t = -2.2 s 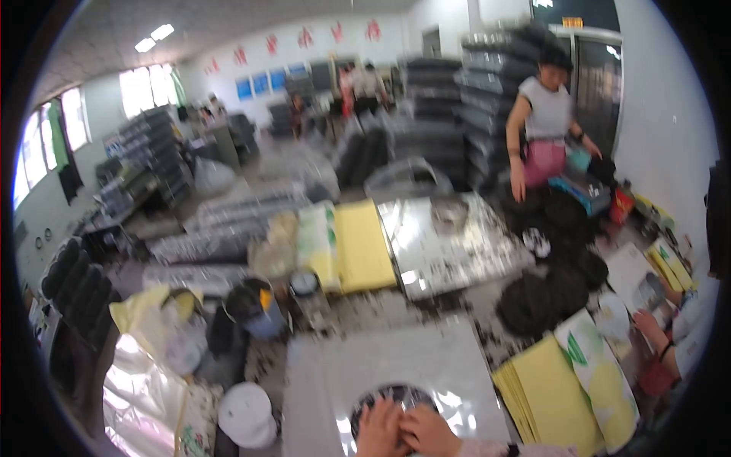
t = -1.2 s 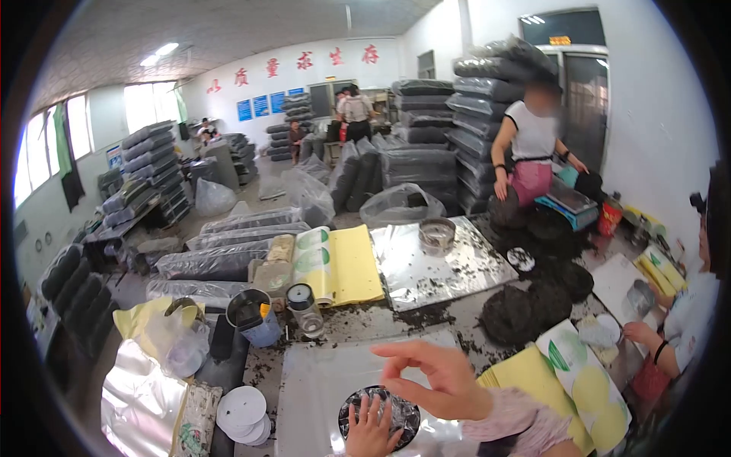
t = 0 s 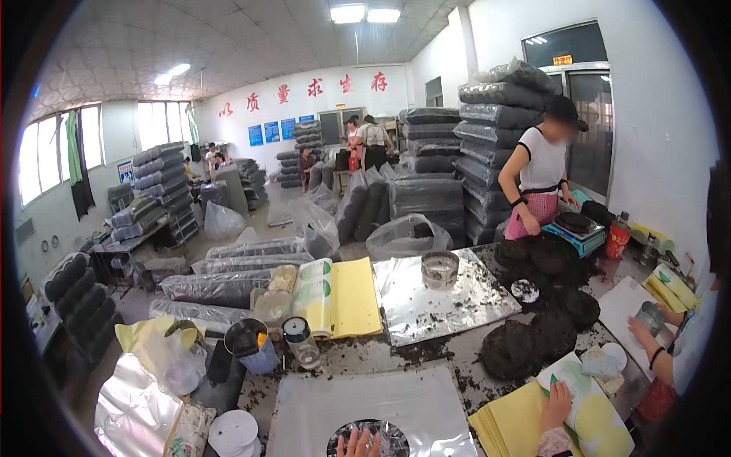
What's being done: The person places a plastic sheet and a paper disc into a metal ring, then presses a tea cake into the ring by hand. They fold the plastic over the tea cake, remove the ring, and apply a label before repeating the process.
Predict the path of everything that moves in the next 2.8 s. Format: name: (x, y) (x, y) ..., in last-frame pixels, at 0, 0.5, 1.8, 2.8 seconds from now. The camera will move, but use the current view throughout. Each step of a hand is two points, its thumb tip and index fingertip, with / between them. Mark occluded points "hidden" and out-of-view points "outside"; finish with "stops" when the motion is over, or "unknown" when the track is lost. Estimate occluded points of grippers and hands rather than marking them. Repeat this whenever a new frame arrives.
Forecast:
round green label: hidden (563, 385) (367, 445) (377, 451)
left hand: outside/(377, 436) outside/(375, 436) outside/(382, 441) (380, 454)/(371, 425)
right hand: (548, 400)/(553, 387) (552, 394)/(555, 387) outside/(375, 429) (380, 435)/(378, 426)

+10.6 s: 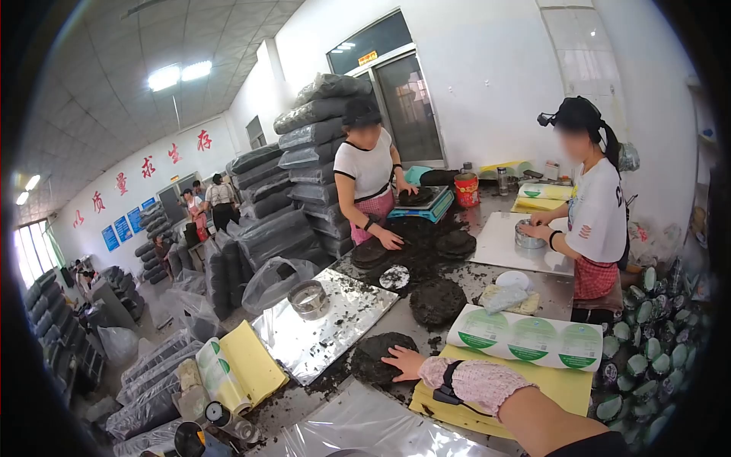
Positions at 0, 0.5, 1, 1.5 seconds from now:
unwrapped dark tea cake: hidden hidden (376, 348) (340, 406)

